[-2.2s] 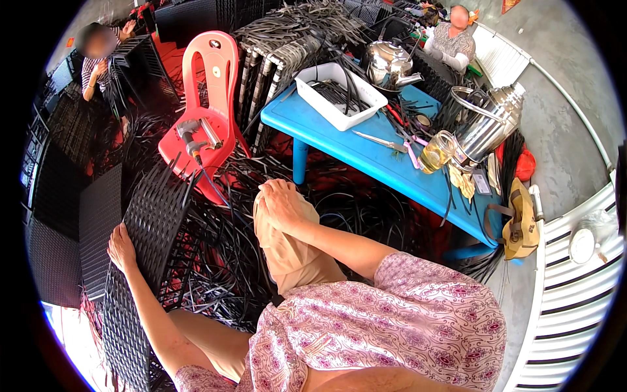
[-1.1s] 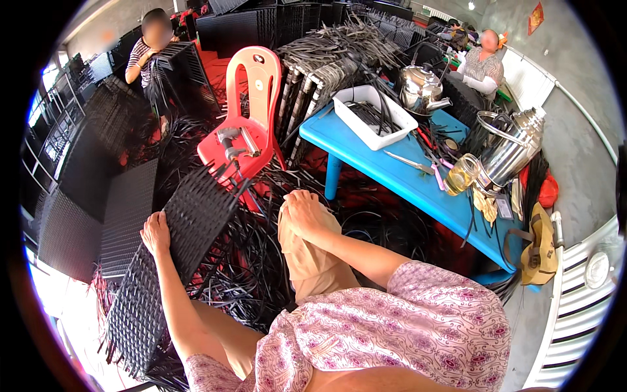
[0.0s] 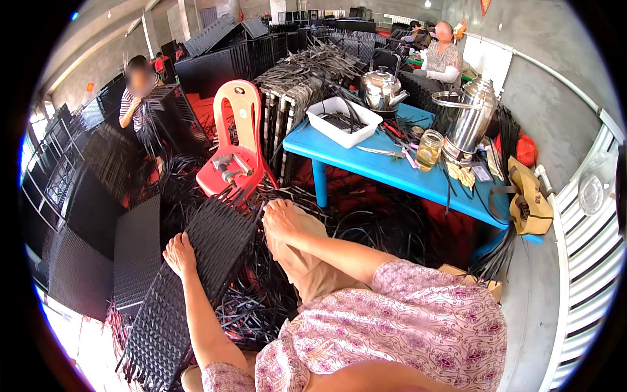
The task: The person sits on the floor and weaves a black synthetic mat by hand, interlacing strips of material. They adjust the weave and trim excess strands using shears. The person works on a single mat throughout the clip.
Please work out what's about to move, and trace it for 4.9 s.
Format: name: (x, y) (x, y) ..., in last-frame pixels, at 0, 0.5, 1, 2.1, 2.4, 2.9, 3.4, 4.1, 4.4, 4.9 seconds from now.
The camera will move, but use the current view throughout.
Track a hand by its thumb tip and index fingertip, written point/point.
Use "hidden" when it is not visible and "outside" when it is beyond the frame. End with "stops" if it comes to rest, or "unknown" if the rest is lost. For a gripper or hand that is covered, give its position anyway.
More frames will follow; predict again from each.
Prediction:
black woven rattan mat panel: (191, 279) (190, 285) (195, 281) (199, 292) (201, 294) (207, 292) (213, 295) (205, 301) stops
left hand: (182, 234)/(178, 236) (184, 239)/(179, 240) (186, 242)/(181, 244) (198, 243)/(189, 238) (203, 246)/(193, 240) (208, 251)/(197, 245) (208, 253)/(199, 248) (196, 269)/(186, 257) stops
right hand: (263, 218)/(268, 212) (255, 226)/(267, 221) (248, 233)/(265, 226) (261, 207)/(274, 209) (269, 193)/(276, 181) (212, 242)/(206, 229) (214, 246)/(206, 237) (206, 248)/(196, 236) (202, 260)/(196, 248) (203, 260)/(198, 247)

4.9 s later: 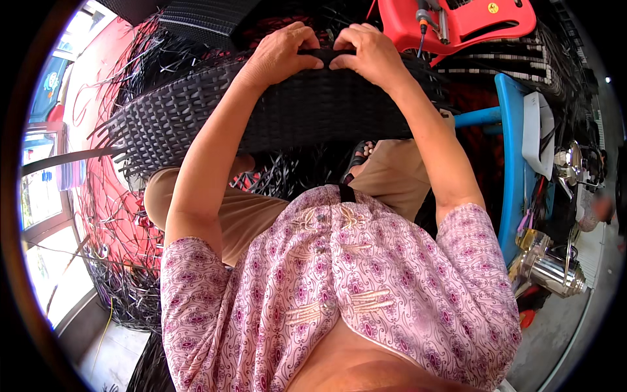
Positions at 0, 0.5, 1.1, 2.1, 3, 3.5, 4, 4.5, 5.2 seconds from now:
black woven rattan mat panel: (282, 106) (270, 105) (267, 107) (258, 108) (279, 95) (253, 103) (230, 108) (233, 107) (227, 107)
left hand: (317, 64)/(311, 44) (294, 66)/(294, 46) (291, 66)/(293, 43) (277, 67)/(271, 51) (241, 62)/(247, 44) (231, 47)/(242, 32) (225, 44)/(235, 42) (227, 48)/(230, 47) (212, 54)/(218, 47)
right hand: (332, 64)/(341, 46) (309, 68)/(315, 44) (306, 69)/(315, 46) (284, 69)/(290, 48) (255, 72)/(261, 52) (255, 73)/(262, 49) (230, 74)/(235, 50) (229, 74)/(237, 54) (228, 74)/(232, 54)

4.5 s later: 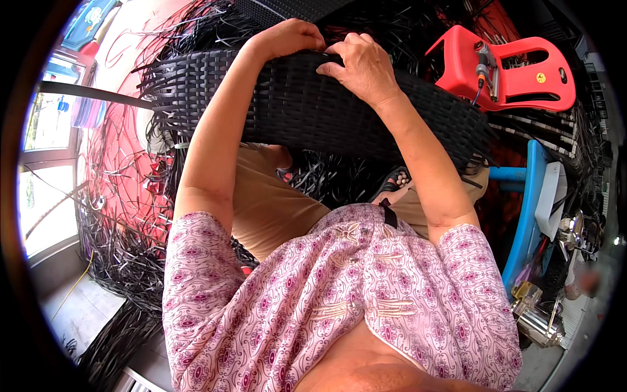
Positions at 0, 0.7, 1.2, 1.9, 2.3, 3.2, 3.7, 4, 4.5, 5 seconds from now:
black woven rattan mat panel: (309, 104) (307, 101) (292, 102) (286, 102) (286, 101) (295, 103) (314, 104) (335, 105) (368, 113) (377, 113)
left hand: (319, 44)/(321, 44) (310, 44)/(317, 40) (286, 35)/(292, 33) (285, 39)/(285, 41) (290, 40)/(288, 41) (278, 44)/(279, 42) (275, 44)/(276, 41) (317, 50)/(320, 45) (337, 69)/(340, 43) (398, 104)/(404, 64)
right hand: (321, 71)/(333, 54) (319, 70)/(328, 53) (305, 59)/(312, 40) (286, 61)/(293, 44) (283, 66)/(292, 41) (280, 72)/(285, 56) (324, 82)/(338, 53) (325, 79)/(339, 53) (402, 90)/(419, 75) (438, 110)/(456, 91)

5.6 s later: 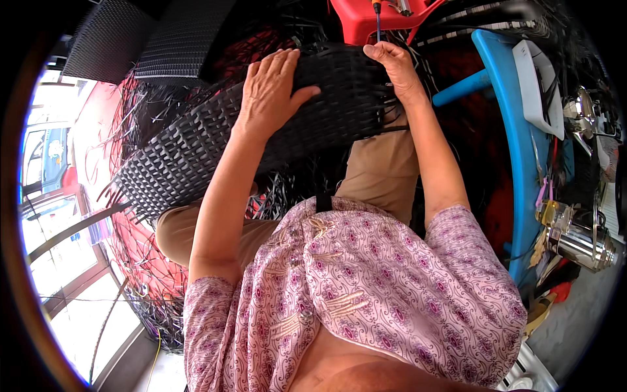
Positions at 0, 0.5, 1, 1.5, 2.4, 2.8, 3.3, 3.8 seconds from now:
black woven rattan mat panel: (257, 122) (262, 119) (255, 82) (233, 69) (236, 66) stops
left hand: (316, 87)/(297, 48) (338, 68)/(327, 35) (334, 16)/(316, 12) outside/(297, 3) stops
right hand: (366, 49)/(367, 57) (357, 47)/(355, 50) (531, 144)/(541, 141) (523, 165)/(540, 167) (526, 171)/(530, 170) stops

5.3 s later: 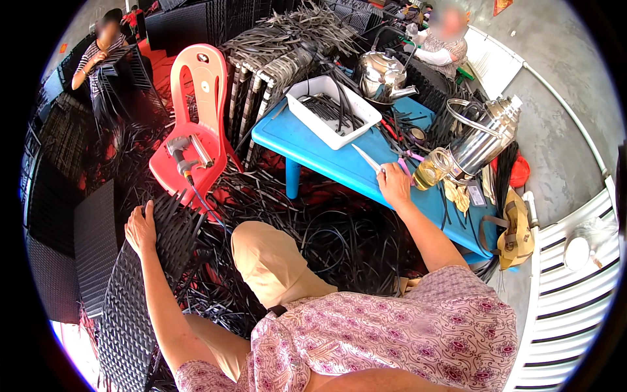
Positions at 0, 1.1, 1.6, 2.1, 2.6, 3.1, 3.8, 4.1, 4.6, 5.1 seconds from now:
black woven rattan mat panel: (139, 280) (139, 279) (136, 282) (138, 281) (135, 284) (136, 282) (135, 283) (134, 282) (134, 283) (135, 297)
right hand: (380, 172)/(383, 169) (381, 170)/(384, 167) (388, 170)/(389, 165) (388, 170)/(388, 164) (389, 169)/(390, 162) (389, 170)/(390, 159) (388, 171)/(389, 160) (389, 171)/(389, 160) (390, 173)/(391, 160) (395, 172)/(393, 160)

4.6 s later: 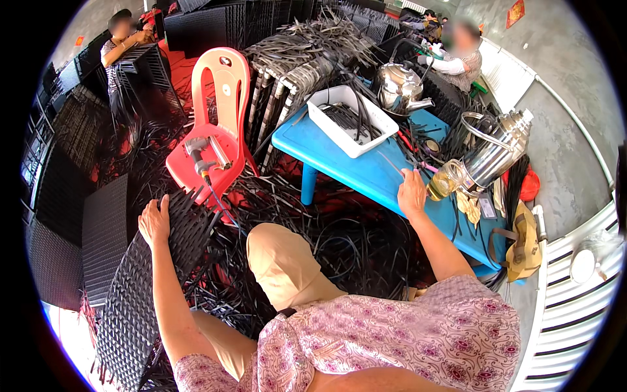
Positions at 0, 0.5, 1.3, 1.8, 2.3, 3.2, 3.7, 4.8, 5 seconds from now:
black woven rattan mat panel: (144, 276) (144, 290) (145, 277) (150, 271) stops

